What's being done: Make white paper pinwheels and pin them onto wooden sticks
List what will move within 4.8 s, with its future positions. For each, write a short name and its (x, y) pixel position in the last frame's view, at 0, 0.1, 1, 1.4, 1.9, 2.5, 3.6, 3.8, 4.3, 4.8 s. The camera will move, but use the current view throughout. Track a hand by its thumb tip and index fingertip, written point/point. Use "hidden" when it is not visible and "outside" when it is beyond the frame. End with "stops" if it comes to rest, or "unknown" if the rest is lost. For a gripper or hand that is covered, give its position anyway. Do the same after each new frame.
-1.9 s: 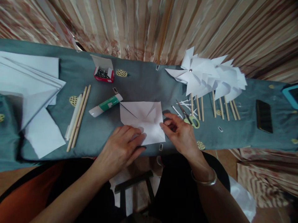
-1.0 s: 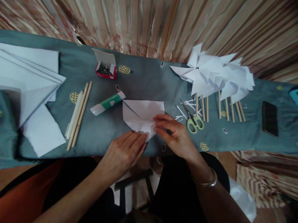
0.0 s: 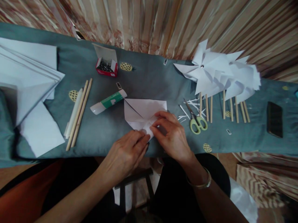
white paper pinwheel sheet: (145, 120) (145, 120) (146, 120) (146, 121) (146, 120) (147, 120) (158, 126) (158, 126) (154, 125) (150, 125)
left hand: (147, 145)/(151, 137) (147, 145)/(151, 137) (148, 145)/(152, 138) (148, 146)/(151, 138) (148, 144)/(150, 139) (148, 145)/(150, 138) (144, 143)/(153, 130) (154, 152)/(158, 135) (151, 151)/(156, 144) (143, 151)/(146, 147)
right hand: (153, 126)/(152, 128) (153, 126)/(152, 128) (154, 128)/(146, 124) (151, 130)/(144, 125) (151, 134)/(142, 126) (164, 113)/(160, 98) (181, 123)/(183, 116) (179, 125)/(180, 119) (180, 133)/(168, 129) (167, 143)/(162, 140)

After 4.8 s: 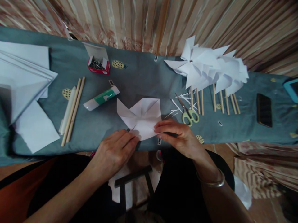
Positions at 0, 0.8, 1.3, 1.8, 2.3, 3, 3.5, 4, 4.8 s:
left hand: (135, 143)/(139, 140) (138, 147)/(146, 139) (139, 145)/(146, 137) (139, 146)/(145, 137) (140, 146)/(145, 137) (140, 146)/(145, 137) (139, 144)/(145, 138) (141, 142)/(144, 138) (129, 136)/(136, 131)
right hand: (159, 135)/(154, 133) (146, 124)/(143, 126) (146, 122)/(143, 126) (145, 123)/(143, 124) (144, 123)/(143, 125) (147, 125)/(137, 124) (144, 129)/(134, 124) (144, 129)/(135, 124) (161, 110)/(157, 101)

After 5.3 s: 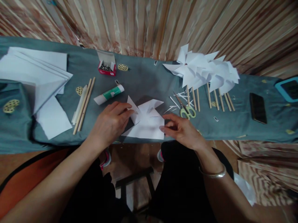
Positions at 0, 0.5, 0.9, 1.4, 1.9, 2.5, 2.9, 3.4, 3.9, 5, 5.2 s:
left hand: (129, 115)/(134, 113) (145, 138)/(147, 134) (144, 136)/(145, 134) (144, 137)/(147, 133) (142, 138)/(148, 130) (143, 136)/(148, 130) (144, 135)/(148, 129) (144, 135)/(148, 129) (144, 134)/(148, 130) (146, 132)/(149, 127) (146, 132)/(148, 127)
right hand: (162, 128)/(160, 120) (165, 126)/(159, 124) (166, 133)/(158, 130) (158, 128)/(155, 127) (151, 120)/(149, 122) (150, 120)/(148, 121) (151, 120)/(145, 121) (153, 122)/(142, 120) (153, 122)/(143, 119) (153, 124)/(143, 119) (157, 123)/(144, 118)

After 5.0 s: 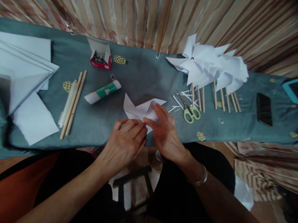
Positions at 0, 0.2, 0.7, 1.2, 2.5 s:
right hand: (154, 127)/(142, 121) (158, 127)/(144, 120) (153, 127)/(141, 119) (158, 117)/(158, 103) (148, 119)/(155, 99)

